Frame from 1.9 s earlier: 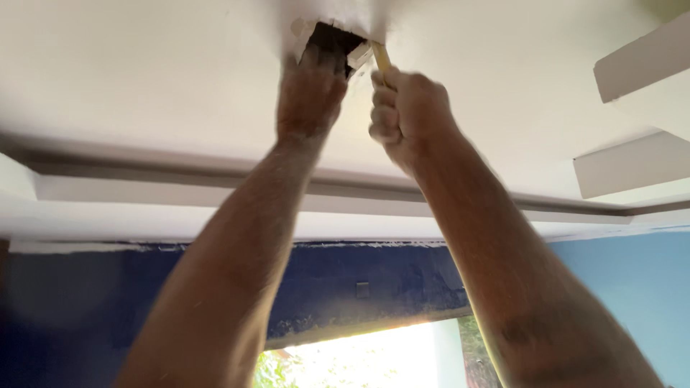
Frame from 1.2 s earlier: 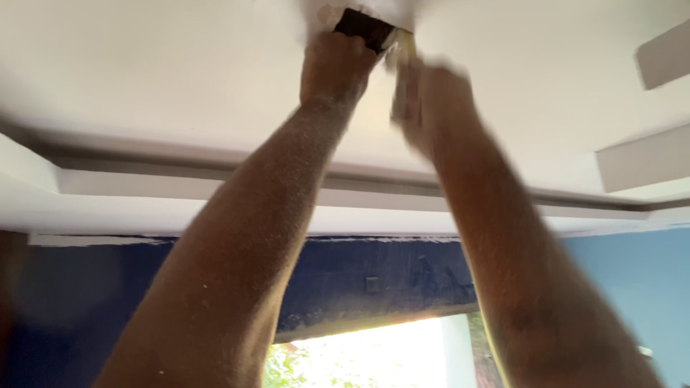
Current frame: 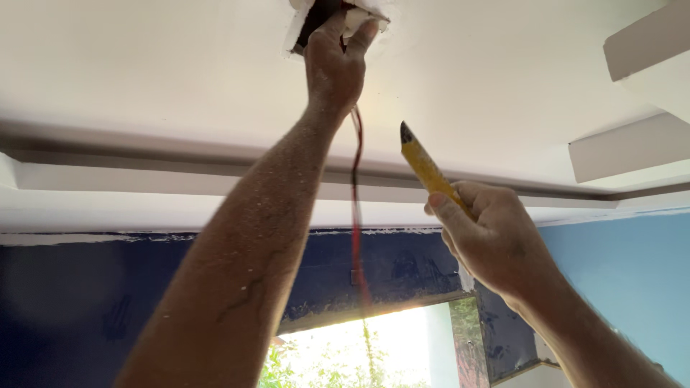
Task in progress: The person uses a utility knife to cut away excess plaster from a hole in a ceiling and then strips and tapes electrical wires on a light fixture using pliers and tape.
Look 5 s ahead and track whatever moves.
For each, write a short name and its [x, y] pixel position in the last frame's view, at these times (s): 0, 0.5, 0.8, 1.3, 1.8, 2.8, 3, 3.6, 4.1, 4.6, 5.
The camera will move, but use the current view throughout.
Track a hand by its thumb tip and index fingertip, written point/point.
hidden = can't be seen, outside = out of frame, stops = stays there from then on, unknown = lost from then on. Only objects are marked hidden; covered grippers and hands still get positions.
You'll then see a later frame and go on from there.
yellow utility knife: [431, 178] [427, 91] [416, 74] [390, 78] [383, 70] [382, 66] [387, 55] [409, 49] [398, 40] [386, 40] [386, 25]
white plaster chunk: [360, 22] [355, 20] [356, 17] [358, 14] [360, 14] [362, 18] [359, 18] [356, 19] [356, 19] [347, 24] [346, 23]
left hand: [375, 24]/[367, 13] [370, 14]/[366, 6] [368, 15]/[368, 13] [370, 16]/[366, 26] [368, 12]/[362, 30] [370, 13]/[363, 31] [368, 12]/[365, 25] [370, 13]/[364, 15] [368, 19]/[373, 20] [365, 28]/[373, 13] [369, 25]/[371, 9]
right hand: [436, 201]/[432, 221] [430, 118]/[420, 136] [416, 91]/[416, 88] [380, 89]/[383, 83] [374, 79]/[387, 61] [374, 80]/[387, 63] [383, 79]/[387, 58] [408, 61]/[409, 49] [386, 59]/[383, 67] [380, 72]/[396, 56] [375, 65]/[393, 51]

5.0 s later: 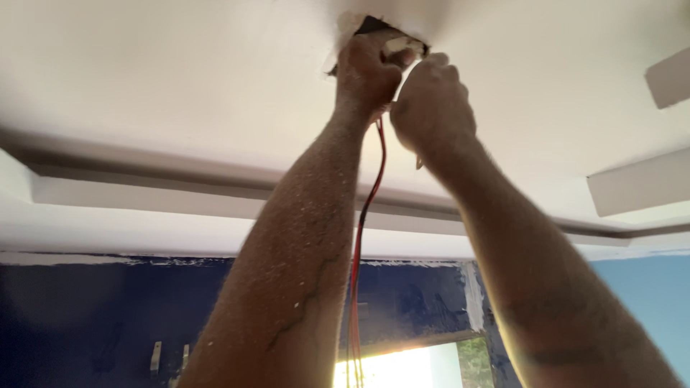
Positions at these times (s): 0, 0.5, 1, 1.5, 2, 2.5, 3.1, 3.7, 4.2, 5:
yellow utility knife: [426, 54] [429, 140] [414, 68] [430, 67] [426, 67] [422, 52] [407, 88] [422, 94] [413, 87] [410, 89]
white plaster chunk: [398, 46] [402, 40] [383, 39] [400, 46] [392, 46] [388, 52] [382, 50] [396, 51] hidden hidden
left hand: [407, 54]/[409, 39] [409, 58]/[414, 38] [402, 43]/[399, 33] [393, 51]/[396, 48] [399, 51]/[399, 43] [396, 63]/[401, 47] [398, 55]/[398, 51] [409, 52]/[400, 63] [414, 50]/[409, 59] [405, 48]/[398, 55]
right hand: [413, 91]/[430, 79] [402, 81]/[415, 65] [407, 85]/[408, 77] [427, 92]/[427, 102] [422, 88]/[426, 106] [416, 90]/[422, 92] [409, 111]/[414, 114] [418, 114]/[421, 116] [403, 115]/[411, 116] [404, 115]/[404, 123]

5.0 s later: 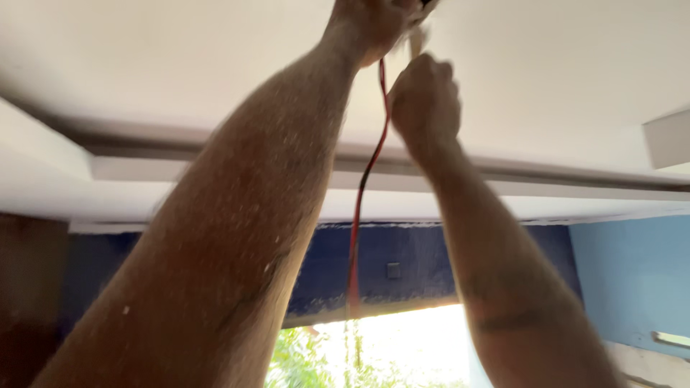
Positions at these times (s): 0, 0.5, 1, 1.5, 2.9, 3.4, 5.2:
yellow utility knife: [416, 45] [409, 55] [412, 37] [406, 65] [360, 73] [374, 59] hidden
red and black electrical wires: [363, 181] [363, 181] [363, 181] [363, 181] [256, 167] [272, 176] [365, 195]
white plaster chunk: hidden [392, 2] hidden hidden [365, 38] [366, 41] hidden
left hand: outside/[403, 8] [399, 13]/[393, 0] [397, 17]/[394, 12] [399, 18]/[388, 15] [328, 46]/[331, 25] [326, 49]/[329, 26] [283, 182]/[291, 149]
right hand: [411, 75]/[412, 83] [407, 76]/[416, 75] [410, 79]/[413, 69] [406, 86]/[410, 96] [363, 86]/[348, 101] [373, 69]/[361, 74] [379, 350]/[370, 373]

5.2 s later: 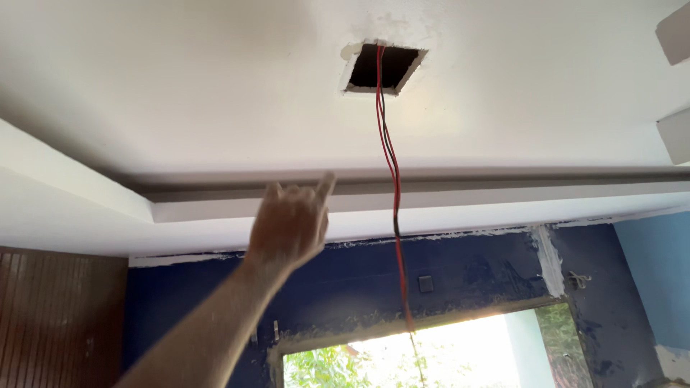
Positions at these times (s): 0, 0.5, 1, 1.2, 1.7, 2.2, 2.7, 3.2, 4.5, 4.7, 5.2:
yellow utility knife: hidden [358, 127] [381, 63] [377, 61] [373, 58] [367, 54] [371, 76] [371, 93] [350, 102] [381, 103] [357, 87]
left hand: [318, 207]/[322, 179] [313, 134]/[332, 98] [327, 143]/[342, 82] [328, 145]/[338, 84] [338, 149]/[344, 86] [339, 143]/[336, 102] [323, 136]/[341, 75] [319, 146]/[341, 88] [298, 155]/[330, 112] [296, 148]/[338, 105] [323, 143]/[320, 144]
right hand: [412, 345]/[405, 366] [368, 141]/[337, 144] [386, 72]/[380, 67] [379, 70]/[368, 72] [379, 72]/[369, 81] [366, 61]/[361, 83] [376, 97]/[364, 98] [370, 111]/[362, 112] [346, 124]/[337, 131] [383, 120]/[373, 123] [352, 107]/[345, 103]

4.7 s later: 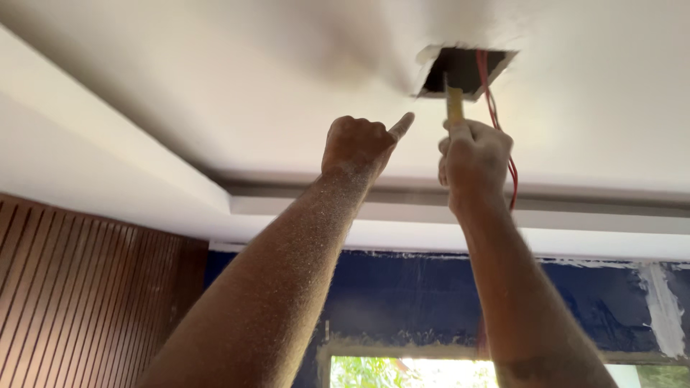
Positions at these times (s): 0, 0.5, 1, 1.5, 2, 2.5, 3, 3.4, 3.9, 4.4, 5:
yellow utility knife: [455, 108] [429, 91] [424, 93] [414, 86] [431, 82] [427, 81] [419, 81] [436, 92] [427, 71] [426, 78] [446, 78]
left hand: [361, 153]/[408, 110] [388, 148]/[386, 149] [383, 152]/[403, 118] [384, 162]/[403, 119] [390, 144]/[409, 102] [385, 150]/[409, 108] [394, 143]/[397, 131] [377, 130]/[414, 82] [393, 141]/[411, 91] [389, 141]/[404, 105] [382, 151]/[419, 82]
right hand: [456, 127]/[444, 129] [422, 112]/[414, 108] [431, 110]/[420, 110] [415, 98]/[405, 96] [432, 105]/[422, 101] [433, 104]/[422, 101] [421, 94]/[422, 105] [441, 110]/[428, 110] [427, 91]/[424, 92] [428, 105]/[419, 109] [448, 97]/[439, 95]

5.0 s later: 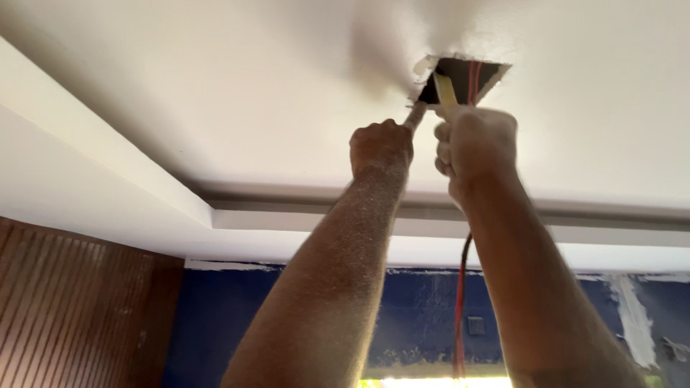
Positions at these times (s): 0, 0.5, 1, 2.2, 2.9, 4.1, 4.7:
yellow utility knife: [446, 95] [433, 84] [430, 102] [466, 98] [412, 88] [410, 106] [408, 110]
left hand: [378, 167]/[415, 100] [390, 160]/[404, 121] [384, 152]/[412, 102] [387, 155]/[418, 96] [385, 161]/[386, 163] [367, 196]/[362, 204] [361, 198]/[357, 193]
right hand: [449, 113]/[438, 111] [429, 98]/[424, 97] [439, 120]/[424, 123] [465, 104]/[465, 124] [415, 120]/[417, 126] [409, 126]/[412, 130] [409, 128]/[409, 133]

